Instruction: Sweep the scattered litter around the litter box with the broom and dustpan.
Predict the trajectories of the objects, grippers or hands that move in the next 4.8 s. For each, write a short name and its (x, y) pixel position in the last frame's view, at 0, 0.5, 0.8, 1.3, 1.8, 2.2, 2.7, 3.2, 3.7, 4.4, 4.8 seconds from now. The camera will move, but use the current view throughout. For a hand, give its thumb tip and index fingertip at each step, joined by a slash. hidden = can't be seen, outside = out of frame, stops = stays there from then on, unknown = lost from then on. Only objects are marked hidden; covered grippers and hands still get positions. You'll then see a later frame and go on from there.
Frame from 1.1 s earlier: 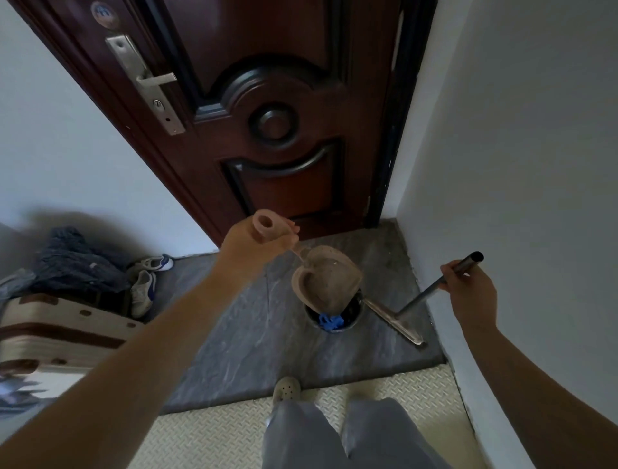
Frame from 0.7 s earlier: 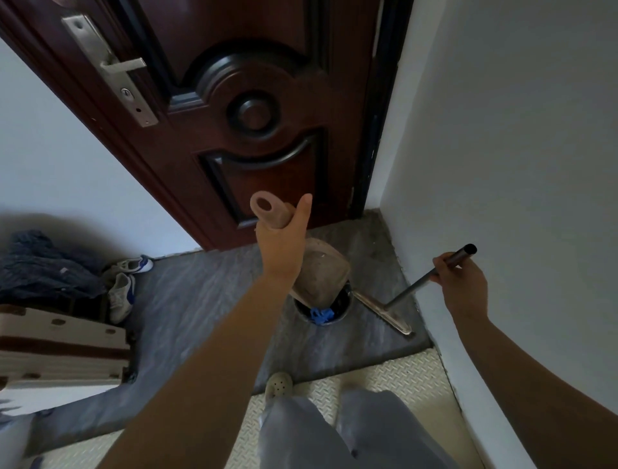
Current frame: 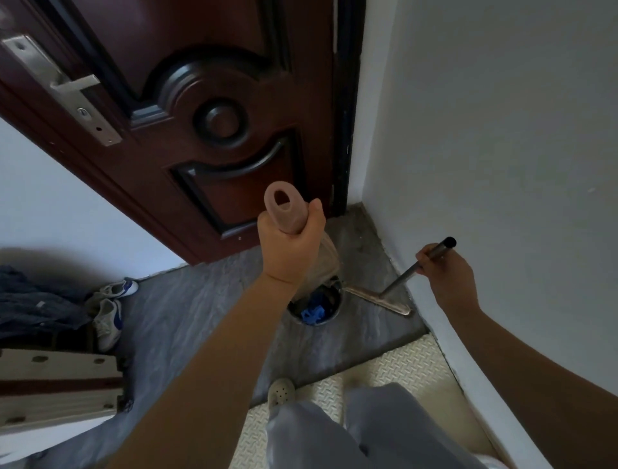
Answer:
pink long-handled dustpan: (322, 261) (297, 263) (293, 270) (283, 286) (281, 289) (281, 289) (292, 279) (307, 273) (315, 275) (318, 262) (298, 244)
broom with metal handle: (398, 281) (396, 280) (387, 279) (380, 284) (374, 281) (375, 278) (388, 277) (399, 282) (402, 281) (408, 271) (409, 263)
left hand: (318, 200)/(317, 224) (317, 311)/(310, 339) (313, 330)/(306, 358) (306, 333)/(297, 368) (319, 348)/(312, 334) (325, 345)/(303, 354) (349, 335)/(335, 344) (370, 348)/(355, 352) (383, 337)/(366, 342) (354, 258)/(338, 273) (302, 184)/(299, 197)
right hand: (422, 254)/(418, 259) (422, 254)/(419, 255) (415, 254)/(412, 257) (399, 253)/(397, 255) (391, 249)/(390, 253) (395, 246)/(394, 249) (407, 251)/(405, 256) (418, 255)/(416, 259) (420, 256)/(418, 259) (423, 241)/(421, 244) (427, 231)/(425, 234)

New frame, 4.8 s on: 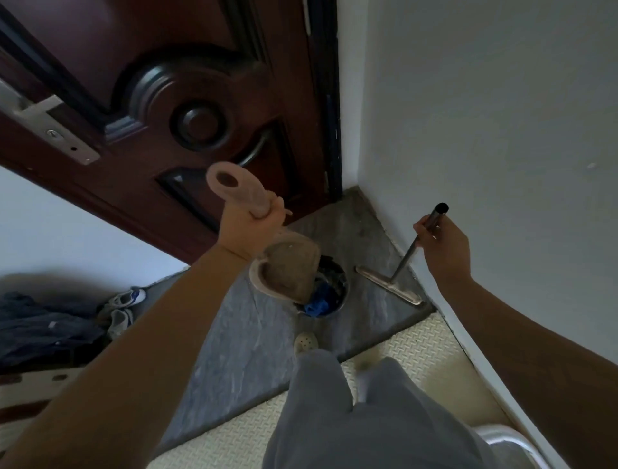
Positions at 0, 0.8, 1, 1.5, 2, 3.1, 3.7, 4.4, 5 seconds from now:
pink long-handled dustpan: (282, 263) (248, 169) (256, 164) (279, 154) (318, 119) (338, 130) (335, 132) (333, 131) (330, 130)
broom with metal handle: (404, 261) (355, 193) (351, 183) (352, 157) (363, 124) (354, 141) (346, 138) (343, 138) (338, 138)
left hand: (280, 199)/(277, 215) (261, 63)/(252, 73) (275, 64)/(273, 73) (290, 53)/(286, 49) (326, 30)/(323, 33) (346, 101)/(343, 99) (334, 106)/(330, 106) (333, 101)/(332, 109) (331, 103)/(321, 100)
right hand: (419, 226)/(417, 230) (378, 170)/(377, 169) (368, 162)/(367, 161) (368, 135)/(370, 128) (372, 99)/(374, 105) (353, 124)/(357, 128) (345, 113)/(345, 113) (338, 111)/(341, 112) (333, 107)/(334, 102)

